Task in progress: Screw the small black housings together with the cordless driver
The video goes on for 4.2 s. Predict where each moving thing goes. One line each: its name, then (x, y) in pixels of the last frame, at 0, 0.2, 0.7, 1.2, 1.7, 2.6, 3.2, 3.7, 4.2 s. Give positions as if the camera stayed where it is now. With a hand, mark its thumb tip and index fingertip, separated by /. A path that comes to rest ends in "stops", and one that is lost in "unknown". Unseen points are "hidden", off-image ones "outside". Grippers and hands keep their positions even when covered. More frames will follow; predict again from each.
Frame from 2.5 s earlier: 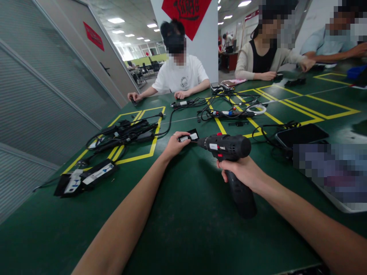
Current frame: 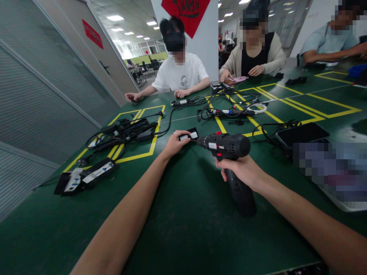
black cordless driver: (231, 153) (231, 153) (231, 153) (231, 153) (231, 153) (231, 152) (230, 153) (229, 159) (202, 182)
right hand: (219, 166)/(218, 167) (219, 165)/(217, 167) (219, 165)/(217, 166) (218, 165)/(217, 167) (218, 165)/(217, 167) (218, 165)/(218, 166) (218, 165)/(218, 167) (216, 169)/(213, 164) (212, 197)/(206, 163)

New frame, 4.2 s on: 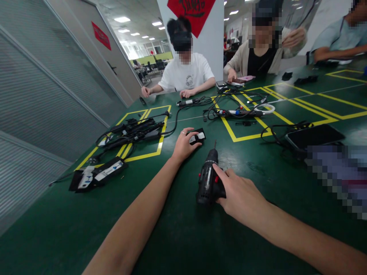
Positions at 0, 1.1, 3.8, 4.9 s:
black cordless driver: (211, 183) (217, 191) stops
small black housing with white labels: (196, 137) (196, 137) (181, 162) hidden
left hand: (200, 144)/(199, 134) (204, 148)/(204, 131) (179, 167)/(185, 160) unknown
right hand: (220, 198)/(214, 164) (213, 130)/(209, 127) (182, 167)/(178, 163) (187, 164)/(181, 163)

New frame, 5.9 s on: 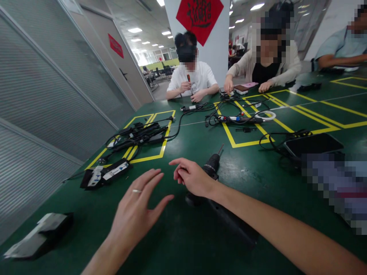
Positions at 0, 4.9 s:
small black housing with white labels: (39, 233) (110, 198)
left hand: (169, 196)/(164, 174) (115, 196)/(110, 192)
right hand: (179, 171)/(168, 165) (186, 179)/(178, 179)

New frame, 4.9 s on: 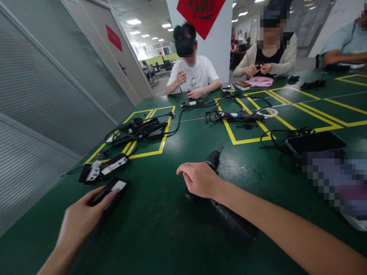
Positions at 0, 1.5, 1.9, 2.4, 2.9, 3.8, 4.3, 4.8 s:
black cordless driver: (211, 194) (211, 194) (211, 194) (211, 194) (206, 171) (149, 167) (166, 170) (167, 169)
small black housing with white labels: (109, 192) (197, 141) (197, 140) (196, 142) (196, 142) (198, 141) (202, 138) (202, 137)
left hand: (114, 191)/(109, 186) (199, 144)/(201, 135) (198, 144)/(202, 135) (173, 150)/(173, 143) (192, 204)/(202, 181) (164, 178)/(169, 161) (176, 183)/(186, 168) (176, 181)/(184, 169)
right hand: (185, 175)/(177, 175) (189, 176)/(179, 176) (189, 176)/(180, 177) (206, 209)/(209, 175) (212, 196)/(215, 165) (197, 144)/(197, 134) (202, 140)/(201, 131) (203, 139)/(201, 131)

